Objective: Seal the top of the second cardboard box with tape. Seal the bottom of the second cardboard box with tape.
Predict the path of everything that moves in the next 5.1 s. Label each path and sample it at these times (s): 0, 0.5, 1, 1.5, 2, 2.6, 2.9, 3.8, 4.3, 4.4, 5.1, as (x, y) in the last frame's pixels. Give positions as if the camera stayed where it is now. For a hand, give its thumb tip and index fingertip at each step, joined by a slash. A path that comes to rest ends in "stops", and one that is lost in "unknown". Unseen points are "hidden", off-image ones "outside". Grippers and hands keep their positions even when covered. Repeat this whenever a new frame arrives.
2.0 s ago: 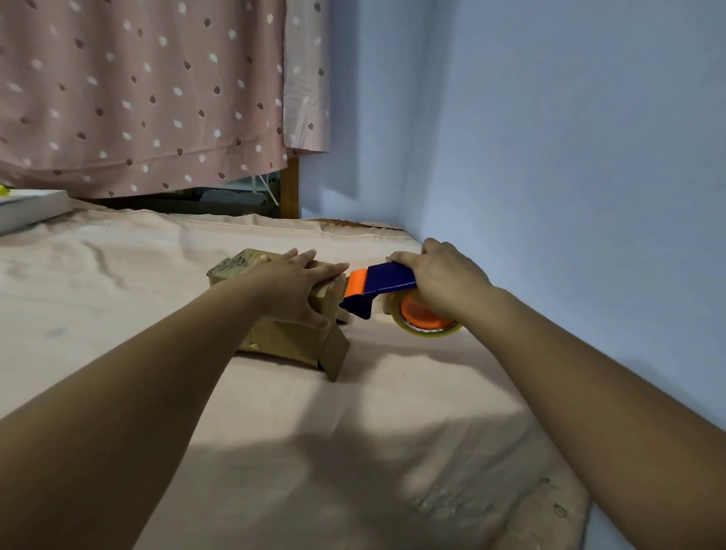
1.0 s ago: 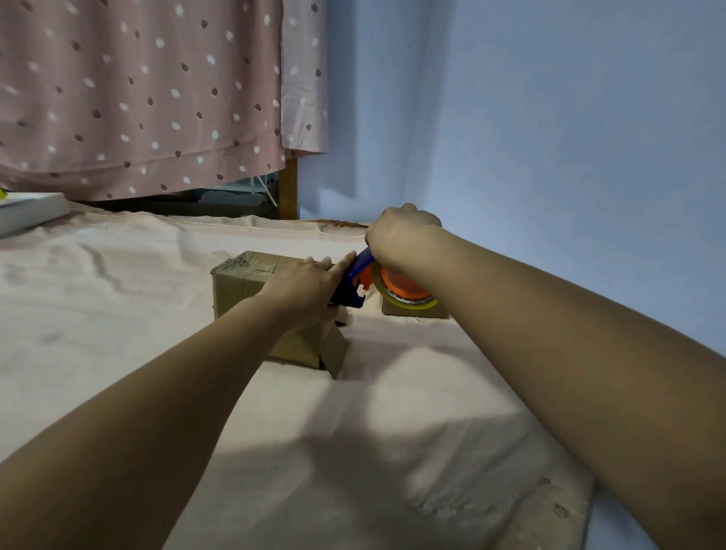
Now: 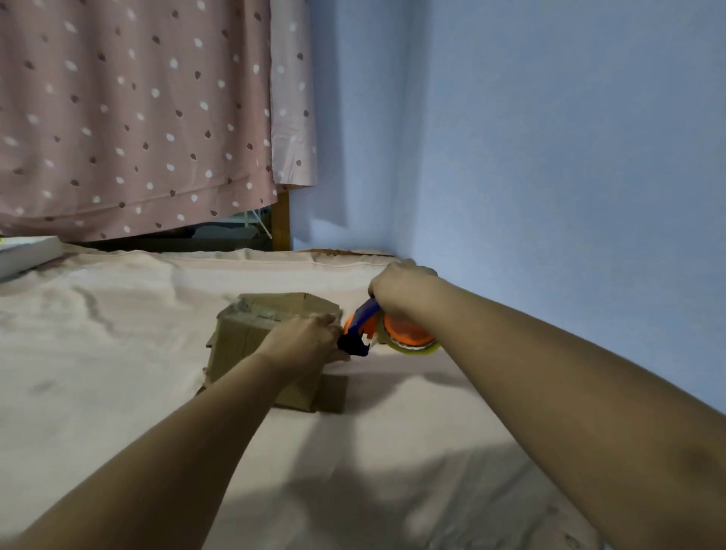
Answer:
brown cardboard box: (270, 358) (260, 368) (263, 369) (260, 370) (260, 371) (258, 370) (254, 356) (277, 370) stops
blue and orange tape dispenser with yellow tape roll: (394, 323) (366, 333) (343, 333) (366, 354) (397, 371) (408, 385) (383, 402) stops
left hand: (347, 347)/(347, 325) (310, 387)/(318, 313) (318, 379)/(326, 323) (318, 382)/(322, 354) (318, 384)/(321, 305) (316, 357)/(311, 305) (289, 374)/(298, 279) (192, 325)/(229, 335) (204, 314)/(200, 301) (208, 312)/(203, 306) (233, 323)/(246, 317)
right hand: (392, 311)/(381, 298) (368, 314)/(359, 303) (359, 309)/(348, 284) (398, 330)/(401, 329) (434, 369)/(430, 366) (413, 366)/(418, 340) (379, 332)/(374, 292) (308, 321)/(316, 329) (294, 336)/(289, 321) (296, 336)/(290, 311) (309, 290)/(313, 276)

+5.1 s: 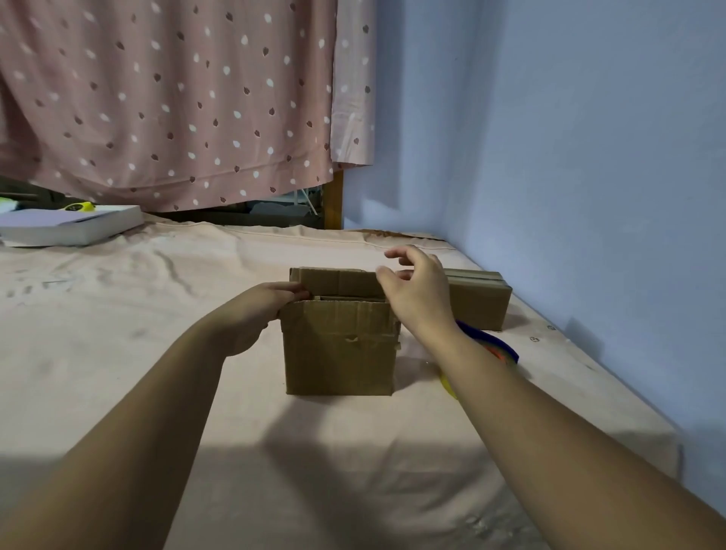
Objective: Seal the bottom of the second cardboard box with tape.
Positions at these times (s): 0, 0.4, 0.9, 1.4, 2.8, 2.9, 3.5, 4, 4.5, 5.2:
brown cardboard box: (340, 337) (340, 337) (338, 340) (338, 340) (342, 344) (342, 344) (342, 343) (356, 340) stops
blue and orange tape dispenser with yellow tape roll: (485, 353) (485, 353) (485, 353) (485, 353) (485, 353) (496, 370) (509, 325) (432, 255) (359, 262) (355, 263)
left hand: (306, 289)/(315, 285) (306, 290)/(313, 292) (308, 301)/(292, 286) (304, 305)/(277, 279) (344, 318)/(333, 336) (344, 319)/(333, 336) (356, 311)/(335, 323) (365, 276)/(353, 277) (339, 252)/(342, 252) (289, 274)/(292, 274)
right hand: (380, 262)/(383, 249) (368, 288)/(369, 295) (377, 312)/(390, 293) (374, 316)/(396, 276) (475, 336)/(463, 299) (476, 349)/(457, 332) (469, 326)/(460, 305) (417, 255)/(425, 215) (383, 267)/(378, 219) (383, 272)/(383, 221)

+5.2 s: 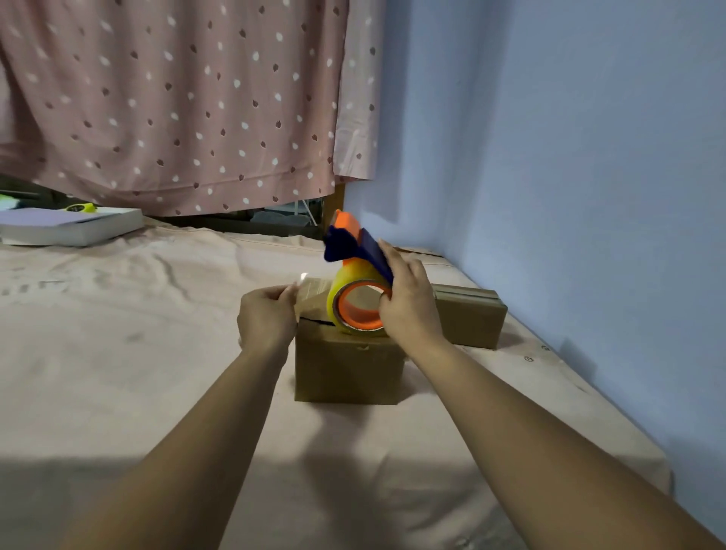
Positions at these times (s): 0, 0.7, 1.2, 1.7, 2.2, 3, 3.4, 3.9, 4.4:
blue and orange tape dispenser with yellow tape roll: (360, 279) (361, 277) (363, 276) (360, 279) (362, 279) (361, 278) (351, 277) (410, 293) (415, 292)
left hand: (289, 284)/(291, 284) (290, 325)/(295, 329) (273, 308)/(261, 283) (288, 330)/(283, 319) (288, 336)/(287, 333) (366, 347)/(316, 287) (366, 344)/(325, 292) (364, 344)/(326, 299) (365, 344)/(326, 298)
right hand: (381, 287)/(383, 237) (371, 278)/(394, 247) (379, 276)/(396, 260) (373, 285)/(392, 264) (375, 286)/(394, 267) (373, 288)/(390, 269) (373, 285)/(366, 251) (437, 293)/(421, 262) (440, 293)/(435, 268)

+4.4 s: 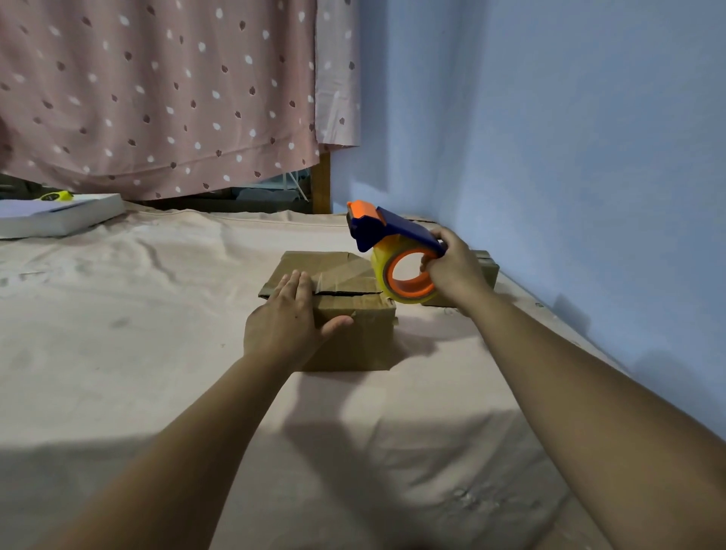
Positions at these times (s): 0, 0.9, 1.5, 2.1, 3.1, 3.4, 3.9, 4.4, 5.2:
blue and orange tape dispenser with yellow tape roll: (399, 255) (399, 261) (406, 264) (430, 266) (431, 306) (428, 314) (423, 314) (424, 313) (447, 315)
left hand: (351, 312)/(310, 268) (350, 311)/(311, 274) (351, 312)/(310, 268) (350, 314)/(310, 273) (351, 314)/(325, 276) (366, 330)/(348, 276) (396, 330)/(389, 277) (385, 338)/(387, 267) (384, 336)/(390, 267)
right hand: (427, 256)/(421, 230) (410, 243)/(395, 210) (427, 265)/(410, 226) (433, 286)/(439, 253) (442, 315)/(453, 280) (434, 326)/(451, 295) (434, 332)/(450, 298) (434, 327)/(453, 293) (460, 323)/(457, 278)

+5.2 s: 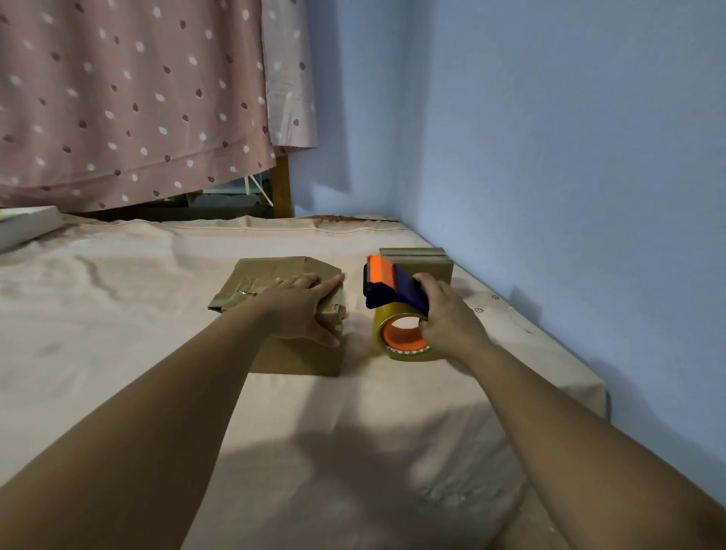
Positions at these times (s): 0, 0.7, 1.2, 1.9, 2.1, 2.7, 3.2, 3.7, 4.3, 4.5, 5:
blue and orange tape dispenser with yellow tape roll: (403, 314) (405, 323) (418, 318) (409, 311) (405, 298) (388, 278) (381, 275) (404, 278) (425, 342) stops
left hand: (339, 341)/(343, 270) (340, 341)/(342, 270) (340, 341)/(341, 271) (342, 340)/(355, 274) (342, 334)/(353, 273) (344, 330)/(349, 272) (343, 329)/(351, 271) (344, 337)/(351, 299) (344, 334)/(356, 285) (344, 331)/(337, 271) (308, 290)/(313, 273)
right hand: (416, 322)/(410, 277) (422, 319)/(408, 276) (430, 326)/(426, 284) (418, 285)/(394, 274) (406, 275)/(389, 260) (397, 255)/(383, 242) (388, 254)/(378, 240) (409, 262)/(406, 250) (443, 330)/(444, 336) (444, 345)/(445, 343) (311, 282)/(307, 278)

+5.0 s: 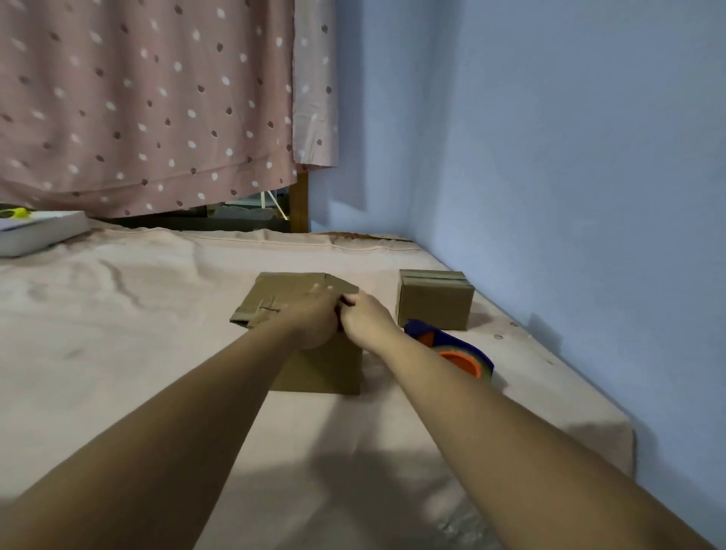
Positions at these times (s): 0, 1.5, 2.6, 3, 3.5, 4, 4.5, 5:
brown cardboard box: (311, 345) (341, 301) (305, 319) (282, 320) (287, 322) (293, 323) (313, 300) (321, 302)
left hand: (333, 309)/(337, 291) (341, 257)/(313, 232) (329, 345)/(340, 339) (258, 353)/(310, 344) (292, 346)/(321, 341) (304, 370)/(325, 365) (249, 320)/(271, 342) (241, 276)/(272, 302)
right hand: (336, 300)/(331, 296) (356, 313)/(376, 262) (322, 327)/(352, 290) (298, 323)/(334, 288) (303, 336)/(345, 300) (320, 356)/(335, 305) (356, 322)/(347, 303) (354, 269)/(362, 268)

